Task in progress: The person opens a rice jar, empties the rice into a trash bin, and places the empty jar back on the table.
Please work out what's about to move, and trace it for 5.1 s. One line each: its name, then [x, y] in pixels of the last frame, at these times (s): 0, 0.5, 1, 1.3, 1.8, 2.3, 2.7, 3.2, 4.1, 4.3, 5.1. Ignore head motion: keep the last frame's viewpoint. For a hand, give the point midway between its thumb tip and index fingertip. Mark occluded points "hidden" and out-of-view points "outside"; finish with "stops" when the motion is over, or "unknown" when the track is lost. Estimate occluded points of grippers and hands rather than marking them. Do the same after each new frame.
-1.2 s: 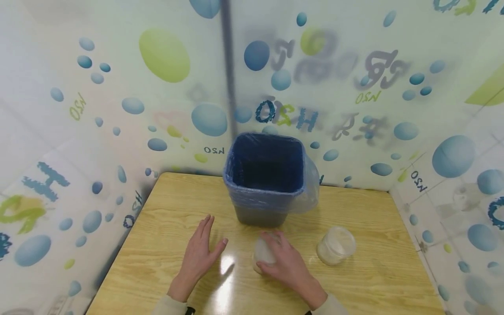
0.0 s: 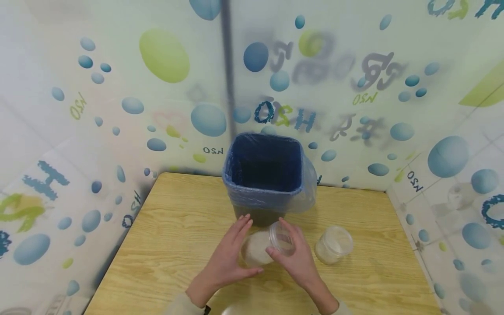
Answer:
left hand: [253, 246] [263, 247] [264, 247] [262, 245] [261, 245] [257, 242] [259, 240] [261, 240] [263, 245] [262, 247] [259, 245]
right hand: [270, 233] [269, 234] [266, 237] [266, 238] [264, 235] [272, 226] [265, 224] [266, 223] [264, 232] [263, 236] [262, 240]

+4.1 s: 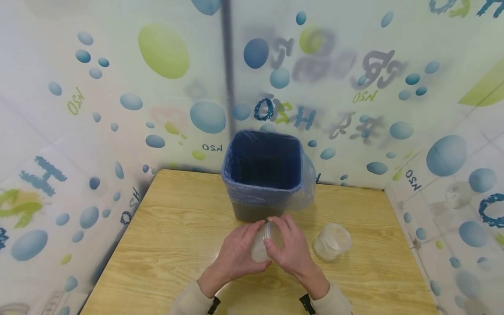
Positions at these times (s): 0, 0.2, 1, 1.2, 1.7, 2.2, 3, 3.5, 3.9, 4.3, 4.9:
right hand: [263, 230] [262, 233] [261, 237] [263, 229] [260, 233] [260, 239] [261, 248] [261, 250] [262, 234] [262, 233] [260, 239]

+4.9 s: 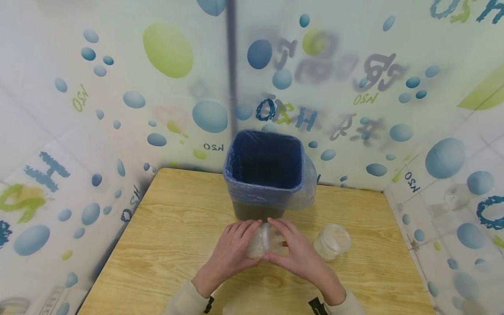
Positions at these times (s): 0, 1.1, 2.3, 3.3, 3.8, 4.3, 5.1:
right hand: [261, 238] [264, 247] [265, 230] [265, 242] [266, 245] [270, 229] [265, 235]

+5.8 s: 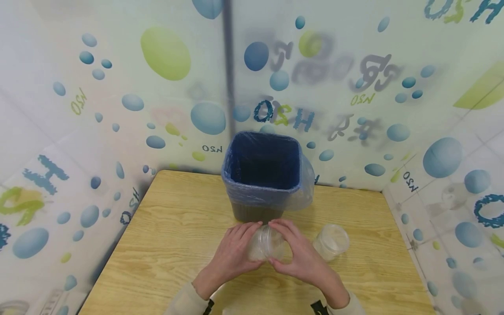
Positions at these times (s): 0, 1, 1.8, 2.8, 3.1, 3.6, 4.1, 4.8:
clear plastic rice jar: [257, 242] [256, 241] [252, 238] [252, 237] [252, 237] [251, 233] stops
clear round jar lid: [275, 242] [284, 242] [284, 245] [287, 256] stops
left hand: [258, 243] [254, 241] [247, 237] [247, 237] [247, 237] [245, 232] stops
right hand: [265, 242] [271, 239] [274, 244] [276, 255] [276, 254] [279, 242] [295, 222] [301, 180]

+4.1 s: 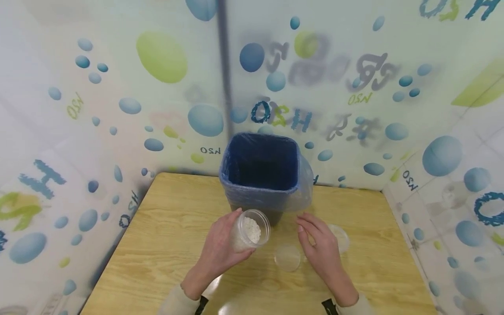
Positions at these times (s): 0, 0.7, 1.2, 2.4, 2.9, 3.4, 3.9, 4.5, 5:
clear plastic rice jar: [249, 232] [247, 232] [239, 224] [239, 169] [238, 162] stops
left hand: [243, 232] [241, 232] [233, 224] [234, 169] [231, 160] stops
right hand: [293, 223] [299, 180] [292, 178] stops

